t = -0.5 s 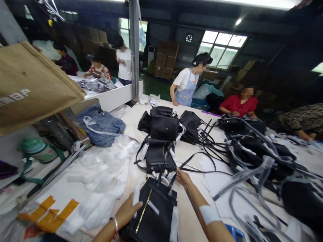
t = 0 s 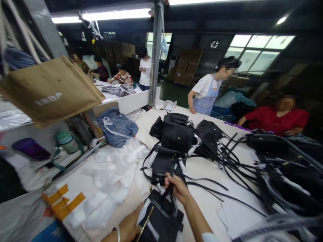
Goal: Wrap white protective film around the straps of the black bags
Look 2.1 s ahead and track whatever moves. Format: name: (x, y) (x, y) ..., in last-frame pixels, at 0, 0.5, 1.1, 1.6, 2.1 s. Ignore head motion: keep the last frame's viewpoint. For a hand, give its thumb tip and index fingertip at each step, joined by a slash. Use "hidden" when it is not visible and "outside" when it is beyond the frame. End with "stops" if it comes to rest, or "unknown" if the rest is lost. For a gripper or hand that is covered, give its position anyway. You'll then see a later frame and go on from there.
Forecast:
black bag with gold zipper: (159, 222) outside outside outside hidden
left hand: (139, 230)/(143, 202) (151, 233)/(154, 202) outside outside unknown
right hand: (169, 177)/(169, 176) (210, 172)/(213, 164) outside outside/(152, 229) outside/(131, 241)

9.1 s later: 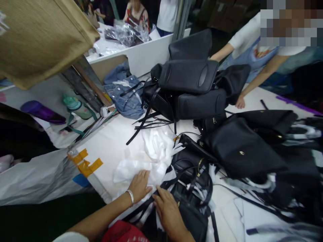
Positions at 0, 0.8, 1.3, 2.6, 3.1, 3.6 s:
translucent white film sleeve: hidden (171, 183) (165, 177) (153, 241) outside outside
left hand: (151, 187)/(151, 174) (140, 176)/(144, 175) (134, 198)/(140, 192) (139, 187)/(141, 186) outside outside
right hand: (157, 204)/(152, 197) (155, 218)/(151, 219) (154, 175)/(157, 172) outside outside outside

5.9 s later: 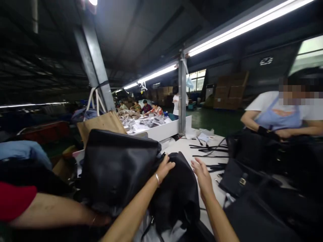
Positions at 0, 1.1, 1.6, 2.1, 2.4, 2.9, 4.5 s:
left hand: (175, 166)/(169, 156) outside outside outside outside outside unknown

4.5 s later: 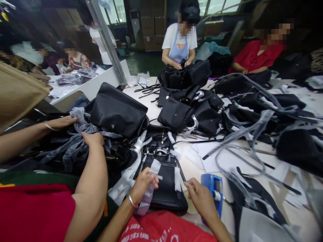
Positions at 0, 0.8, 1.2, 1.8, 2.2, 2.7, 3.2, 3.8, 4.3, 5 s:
translucent white film sleeve: (148, 190) (143, 185) (130, 180) (143, 174) (147, 175) (141, 178) (146, 182) (151, 212) (151, 202) (160, 180)
left hand: (157, 175)/(155, 177) (145, 170)/(146, 177) (107, 128)/(110, 133) (144, 169)/(145, 173) (149, 171)/(150, 176) (141, 174)/(144, 177) (147, 176)/(152, 178) (154, 182)/(154, 187) (154, 182)/(154, 186) (158, 173)/(158, 176)
right hand: (186, 186)/(186, 188) (145, 151)/(148, 154) (139, 146)/(141, 151) (150, 156)/(148, 157) (158, 158)/(155, 157) (157, 159)/(156, 156) (152, 168)/(152, 167) (162, 173)/(164, 177) (160, 177)/(161, 180) (162, 176)/(161, 174)

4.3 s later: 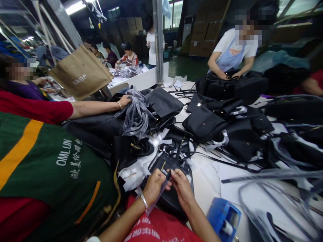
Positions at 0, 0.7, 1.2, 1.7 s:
translucent white film sleeve: (157, 192) (169, 176) (166, 184) (171, 186)
left hand: (166, 175)/(164, 179) (170, 170)/(170, 173) (156, 159)/(158, 159) (153, 153)/(151, 154)
right hand: (173, 173)/(172, 176) (174, 173)/(173, 172) (176, 165)/(177, 167) (176, 163)/(178, 164)

